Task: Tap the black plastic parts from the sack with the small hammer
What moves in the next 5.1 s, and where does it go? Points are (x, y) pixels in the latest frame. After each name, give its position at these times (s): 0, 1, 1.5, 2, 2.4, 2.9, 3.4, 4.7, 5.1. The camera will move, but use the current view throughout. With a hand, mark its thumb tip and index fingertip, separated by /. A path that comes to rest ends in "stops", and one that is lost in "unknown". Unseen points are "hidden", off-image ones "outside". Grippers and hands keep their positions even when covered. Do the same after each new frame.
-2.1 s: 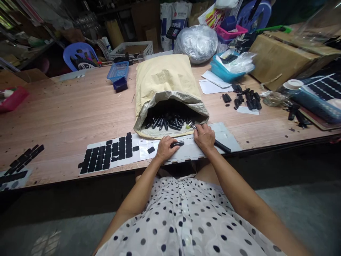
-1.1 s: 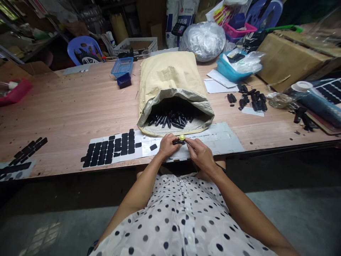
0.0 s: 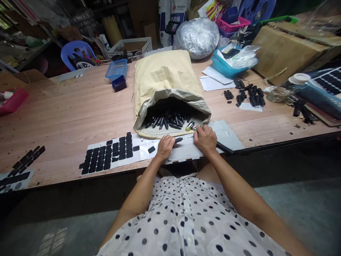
small hammer with yellow tip: (193, 128) (193, 129) (193, 128) (193, 128) (193, 128) (192, 128) (191, 142) (197, 129) (197, 129)
black plastic part: hidden hidden (161, 122) (161, 127) (179, 143) (178, 143) (179, 143) (177, 141) (177, 141)
left hand: (173, 137)/(172, 145) (183, 174)/(183, 177) (161, 125)/(161, 123) (162, 129)/(160, 128) (177, 145)/(178, 142) (179, 145)/(179, 142) (179, 145)/(181, 142) (176, 141)/(178, 140) (177, 143)/(178, 141)
right hand: (196, 131)/(195, 130) (195, 131)/(194, 131) (195, 131)/(194, 131) (195, 131)/(194, 130) (195, 131)/(194, 130) (195, 131)/(192, 129) (194, 146)/(188, 141) (199, 132)/(197, 129) (199, 134)/(198, 130)

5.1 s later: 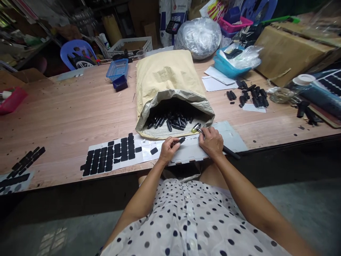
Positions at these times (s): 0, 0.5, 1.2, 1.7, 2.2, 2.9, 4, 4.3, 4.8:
small hammer with yellow tip: (199, 130) (201, 131) (199, 130) (197, 131) (201, 133) (190, 141) (198, 126) stops
black plastic part: (179, 142) (184, 147) hidden hidden hidden hidden hidden hidden hidden
black plastic part: hidden hidden hidden (166, 125) (181, 142) (181, 141) (189, 175) hidden hidden
left hand: (179, 144)/(180, 142) (184, 149)/(185, 147) (182, 178)/(185, 174) (168, 128)/(165, 128) (180, 145)/(180, 142) (182, 144)/(183, 141) (189, 180)/(190, 177) (180, 174)/(183, 170) (175, 131)/(178, 126)
right hand: (201, 134)/(200, 130) (202, 135)/(202, 132) (201, 133)/(200, 131) (201, 135)/(200, 130) (204, 139)/(201, 138) (195, 148)/(189, 141) (202, 131)/(202, 129) stops

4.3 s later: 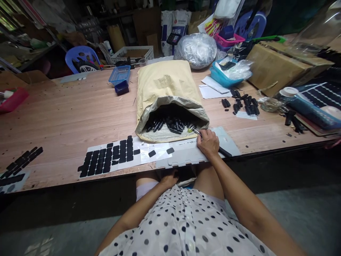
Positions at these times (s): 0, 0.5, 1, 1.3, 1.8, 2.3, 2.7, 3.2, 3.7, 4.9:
small hammer with yellow tip: (196, 131) (195, 131) (195, 131) (195, 130) (190, 147) (186, 147) (195, 137) (196, 134) stops
black plastic part: hidden (175, 131) (180, 142) (180, 147) (180, 146) (179, 146) (181, 147) (183, 149) hidden hidden
left hand: (177, 178)/(180, 174) (173, 135)/(176, 130) (178, 144)/(178, 143) (180, 150)/(180, 145) (181, 148)/(181, 145) (182, 148)/(180, 146) (181, 149)/(181, 146) (182, 153)/(183, 150) (181, 180)/(182, 174) (173, 148)/(174, 146)
right hand: (199, 135)/(198, 133) (199, 135)/(198, 134) (198, 135)/(198, 134) (199, 135)/(197, 132) (194, 152)/(189, 148) (190, 153)/(185, 149) (199, 141)/(195, 138) (199, 139)/(198, 135) stops

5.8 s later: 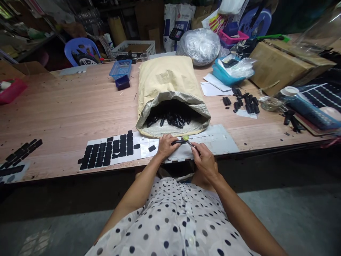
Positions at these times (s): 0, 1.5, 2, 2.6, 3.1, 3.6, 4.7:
small hammer with yellow tip: (189, 143) (197, 129) (197, 128) (196, 128) (196, 128) (196, 134) (197, 130)
black plastic part: (179, 142) (188, 160) hidden hidden hidden hidden hidden
black plastic part: hidden hidden hidden (161, 122) (177, 142) stops
left hand: (178, 144)/(179, 141) (188, 163)/(191, 162) (179, 178)/(180, 171) (162, 123)/(161, 123) (174, 145)/(176, 143) stops
right hand: (192, 147)/(188, 144) (200, 133)/(200, 131) (200, 133)/(200, 130) (200, 133)/(199, 131) (199, 133)/(199, 130) (198, 138)/(194, 134) (199, 134)/(196, 131)

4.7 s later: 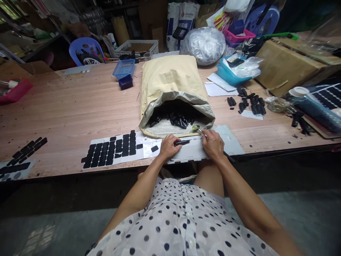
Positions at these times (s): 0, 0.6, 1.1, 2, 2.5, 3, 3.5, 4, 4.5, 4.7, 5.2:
small hammer with yellow tip: (200, 131) (199, 130) (199, 129) (198, 129) (199, 129) (201, 130) (193, 143) (186, 144) (200, 131) stops
black plastic part: (182, 143) (182, 140) (184, 173) hidden hidden hidden hidden hidden hidden hidden hidden
black plastic part: hidden hidden hidden (153, 119) (183, 141) (182, 143) (183, 142) (183, 141) (184, 143) (184, 143) (184, 173)
left hand: (180, 145)/(181, 142) (178, 141)/(180, 141) (182, 175)/(183, 173) (153, 121)/(155, 120) (182, 143)/(184, 141) (181, 144)/(182, 142) (182, 144)/(183, 142) (183, 145)/(182, 143) (182, 146)/(183, 143) (180, 145)/(182, 142) (184, 177)/(183, 173)
right hand: (203, 135)/(200, 131) (203, 134)/(201, 131) (202, 134)/(201, 131) (202, 134)/(201, 131) (202, 134)/(201, 131) (204, 134)/(202, 131) (195, 147)/(191, 143) (190, 148)/(186, 144) (203, 136)/(202, 132) stops

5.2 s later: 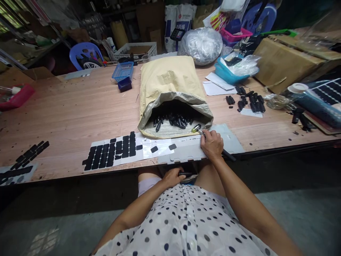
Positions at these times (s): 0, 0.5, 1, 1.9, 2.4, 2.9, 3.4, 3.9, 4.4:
small hammer with yellow tip: (199, 131) (199, 130) (199, 130) (198, 131) (197, 137) (190, 141) (200, 128) stops
black plastic part: (158, 127) (158, 127) (160, 130) (179, 143) (183, 142) (182, 141) (183, 142) (183, 144) hidden
left hand: (185, 178)/(184, 174) (163, 132)/(162, 131) (158, 134)/(159, 133) (178, 146)/(178, 143) (181, 144)/(182, 142) (181, 144)/(182, 141) (181, 145)/(182, 142) (182, 147)/(183, 145) (182, 176)/(182, 170)
right hand: (203, 136)/(201, 132) (203, 136)/(201, 132) (203, 135)/(201, 132) (201, 136)/(200, 132) (200, 141)/(196, 137) (193, 146)/(189, 142) (204, 132)/(200, 129) stops

